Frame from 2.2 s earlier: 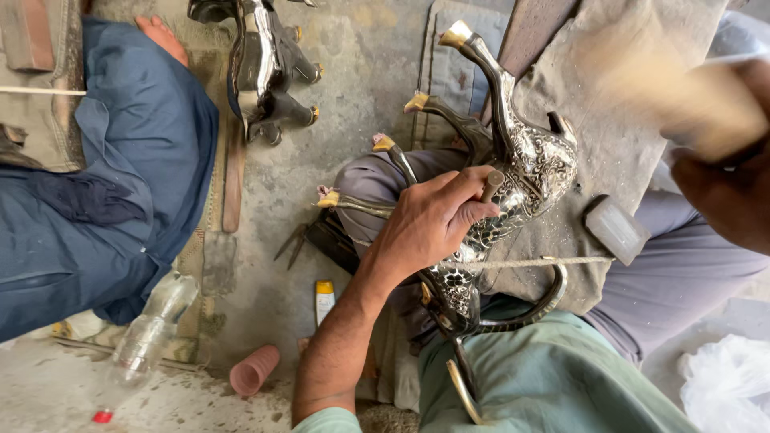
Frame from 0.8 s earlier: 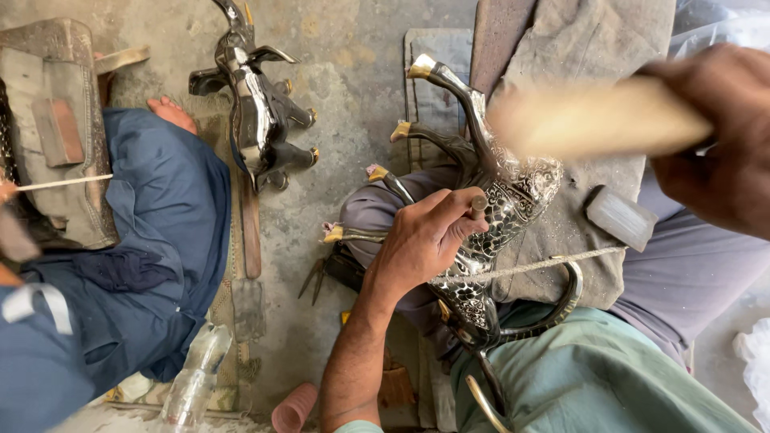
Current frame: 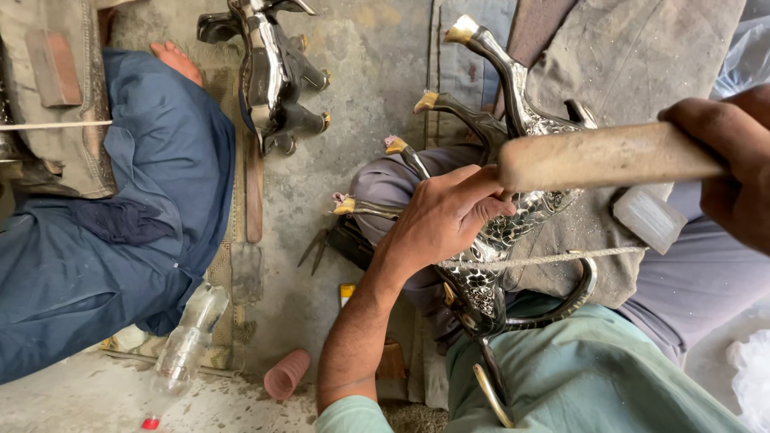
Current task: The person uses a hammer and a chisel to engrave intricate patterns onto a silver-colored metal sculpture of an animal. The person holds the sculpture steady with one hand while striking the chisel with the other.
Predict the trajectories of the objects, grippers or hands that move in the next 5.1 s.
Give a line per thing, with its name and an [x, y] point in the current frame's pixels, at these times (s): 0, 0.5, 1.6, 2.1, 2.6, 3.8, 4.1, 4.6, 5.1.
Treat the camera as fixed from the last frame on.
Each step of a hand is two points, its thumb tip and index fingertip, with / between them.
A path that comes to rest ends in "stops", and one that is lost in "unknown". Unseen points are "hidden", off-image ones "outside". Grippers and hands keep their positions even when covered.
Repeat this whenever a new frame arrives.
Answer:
wooden stick mallet: [650, 154] [733, 37] [659, 144] [680, 141] [691, 105] [628, 152] [715, 211] [692, 268] [706, 266]
small chisel: [502, 198] [503, 170] [514, 178] [515, 174] [514, 172] [496, 160] [443, 266] [561, 290] [514, 259]
engraved metal horned animal sculpture: [505, 229] [505, 229] [505, 229] [505, 229] [505, 229] [505, 229] [505, 229] [535, 209] [545, 207]
left hand: [513, 210]/[513, 183] [512, 199]/[507, 156] [523, 199]/[510, 172] [519, 200]/[520, 159] [518, 199]/[520, 153] [506, 186]/[504, 145] [469, 275]/[457, 255] [561, 294]/[568, 285] [542, 276]/[518, 249]
right hand: [711, 146]/[675, 104] [743, 112]/[698, 63] [729, 175]/[701, 117] [725, 169]/[726, 109] [698, 170]/[708, 118] [685, 173]/[671, 141] [684, 258]/[724, 251] [658, 283]/[691, 279] [670, 276]/[697, 288]

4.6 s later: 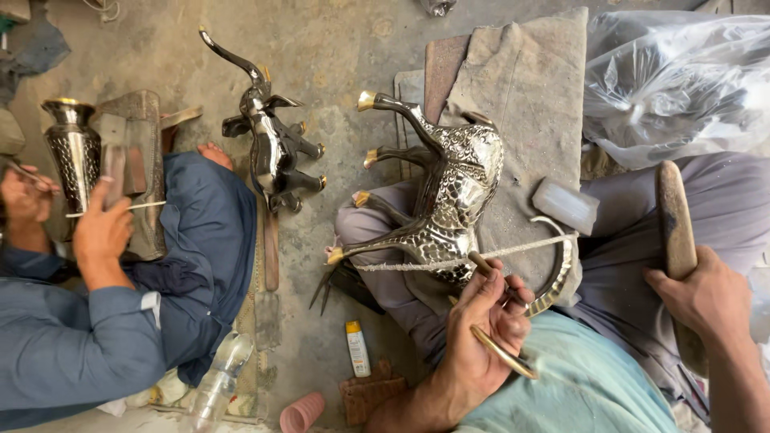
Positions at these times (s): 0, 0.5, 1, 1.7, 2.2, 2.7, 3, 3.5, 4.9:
wooden stick mallet: [681, 253] [696, 249] [716, 198] [439, 98] [506, 81] [461, 97] [487, 84] [504, 75] [477, 93]
small chisel: [491, 273] [441, 251] [418, 170] [414, 176] [415, 173] [412, 172] [419, 174] [436, 160] [432, 160]
left hand: [490, 276]/[497, 269] [463, 260]/[446, 243] [443, 173]/[417, 151] [436, 168]/[423, 171] [433, 166]/[423, 169] [434, 166]/[425, 172] [435, 168]/[428, 178] [457, 166]/[443, 163] [455, 161]/[445, 162]
right hand: [650, 273]/[686, 264] [661, 265]/[695, 273] [649, 250]/[668, 238] [456, 87]/[439, 69] [462, 103]/[467, 82] [466, 97]/[457, 72] [469, 94]/[453, 73] [558, 78]/[560, 60] [546, 94]/[534, 79]

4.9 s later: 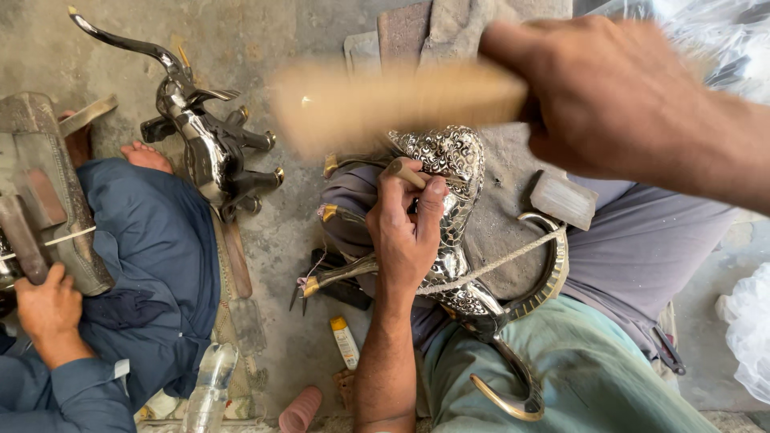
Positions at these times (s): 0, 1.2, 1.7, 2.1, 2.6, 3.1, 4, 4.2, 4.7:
wooden stick mallet: [463, 96] [563, 127] [589, 122] [564, 61] [548, 80] [555, 127] [569, 113] [615, 132] [616, 190]
small chisel: [413, 178] [431, 170] [450, 176] [457, 170] [457, 167] [457, 179] [486, 172] [497, 175] [431, 183]
left hand: [441, 181]/[428, 178] [455, 178]/[438, 165] [471, 187]/[457, 163] [475, 186]/[463, 163] [474, 186]/[463, 171] [474, 186]/[463, 163] [494, 197]/[482, 170] [497, 201]/[493, 167] [453, 198]/[438, 175]
right hand: [549, 97]/[535, 78] [628, 149]/[622, 109] [625, 124]/[628, 111] [591, 142]/[608, 97] [602, 136]/[587, 80] [613, 130]/[595, 105] [598, 186]/[617, 143] [602, 205]/[636, 168] [591, 248]/[630, 206]

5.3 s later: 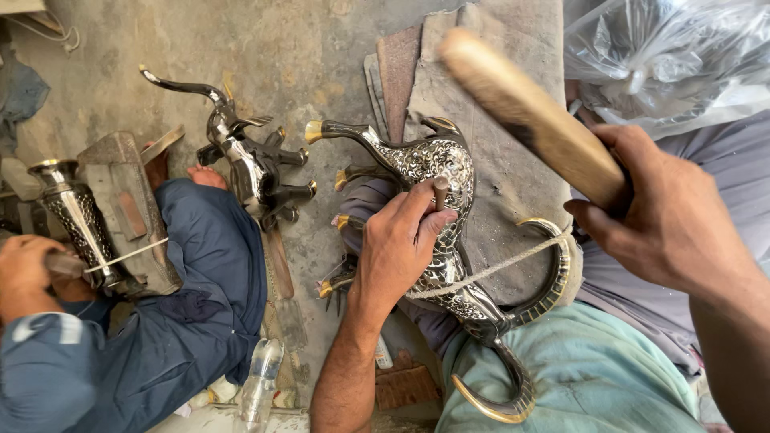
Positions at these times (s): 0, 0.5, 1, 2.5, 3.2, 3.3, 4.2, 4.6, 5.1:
wooden stick mallet: [553, 132] [547, 167] [551, 151] [579, 217] [583, 179] [624, 159] [636, 166] [628, 174] [592, 209]
small chisel: [440, 195] [445, 188] [449, 183] [456, 191] [463, 203] [463, 202] [465, 203] [468, 202] [466, 209]
left hand: [454, 211]/[442, 180] [458, 201]/[441, 173] [456, 204]/[445, 173] [455, 208]/[458, 174] [464, 226]/[459, 189] [463, 226]/[459, 189] [464, 224]/[465, 191] stops
right hand: [568, 211]/[591, 146] [602, 200]/[596, 153] [607, 199]/[604, 138] [617, 259]/[617, 221] [621, 209]/[605, 162] [591, 224]/[619, 194] [610, 214]/[635, 169] [605, 211]/[634, 167] [623, 238]/[618, 193]

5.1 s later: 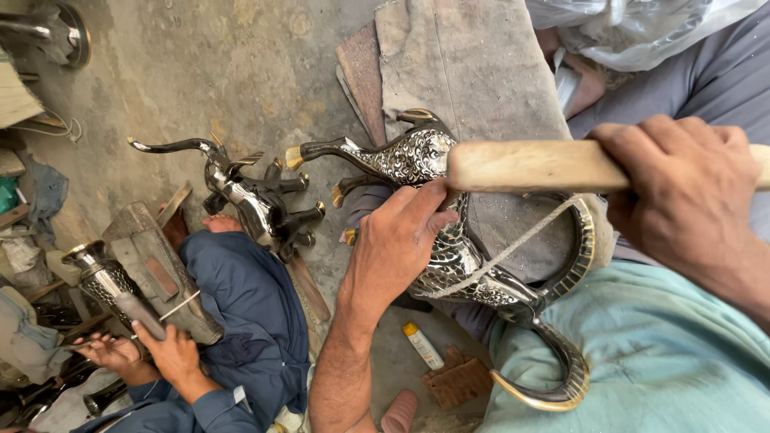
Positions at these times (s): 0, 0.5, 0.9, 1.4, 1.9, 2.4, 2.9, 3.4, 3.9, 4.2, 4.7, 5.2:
wooden stick mallet: [584, 166] [592, 170] [610, 194] [574, 164] [583, 163] [637, 127] [683, 111] [608, 167] [738, 166] [712, 183] [270, 228] [316, 258]
small chisel: [451, 198] [458, 204] [481, 211] [437, 206] [443, 217] [452, 205] [456, 203] [459, 211] [364, 287] [367, 254] [376, 241] [392, 255]
left hand: [457, 213]/[448, 180] [459, 216]/[457, 185] [438, 220]/[474, 198] [447, 228]/[432, 195] [449, 229]/[442, 198] [451, 229]/[443, 196] [453, 226]/[449, 192] [453, 233]/[449, 198] [381, 286]/[374, 275] [379, 253]/[374, 245] [389, 241]/[392, 241] [399, 246]/[396, 236]
right hand: [625, 187]/[605, 142] [638, 184]/[628, 145] [628, 212]/[629, 174] [607, 191]/[605, 150] [651, 169]/[615, 140] [640, 169]/[622, 131] [657, 164]/[645, 131] [663, 184]/[642, 159] [710, 207]/[757, 172] [664, 203]/[707, 178] [321, 231]/[270, 224] [341, 243]/[291, 231]

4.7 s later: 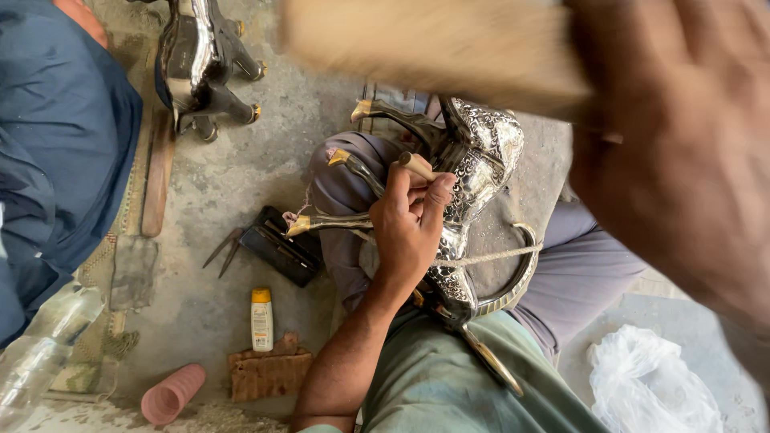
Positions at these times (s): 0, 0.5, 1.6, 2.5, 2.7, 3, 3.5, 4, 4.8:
wooden stick mallet: [493, 54] [468, 130] [586, 80] [580, 103] [570, 108] [581, 115] [580, 119] [582, 116] [596, 76]
small chisel: [421, 168] [425, 192] [445, 166] [454, 166] [456, 170] [458, 170] [457, 176] [458, 167] [447, 149]
left hand: [449, 176]/[434, 179] [453, 187]/[443, 177] [476, 167]/[458, 160] [479, 168]/[462, 163] [483, 165]/[466, 163] [482, 167]/[468, 160] [480, 166]/[471, 158] [481, 167]/[468, 158] [477, 154]/[460, 146]
right hand: [584, 105]/[567, 48] [552, 134]/[510, 80] [665, 93]/[617, 46] [680, 89]/[615, 35] [665, 99]/[615, 39] [679, 106]/[619, 51] [677, 106]/[624, 55] [665, 110]/[624, 55] [661, 63]/[643, 20]

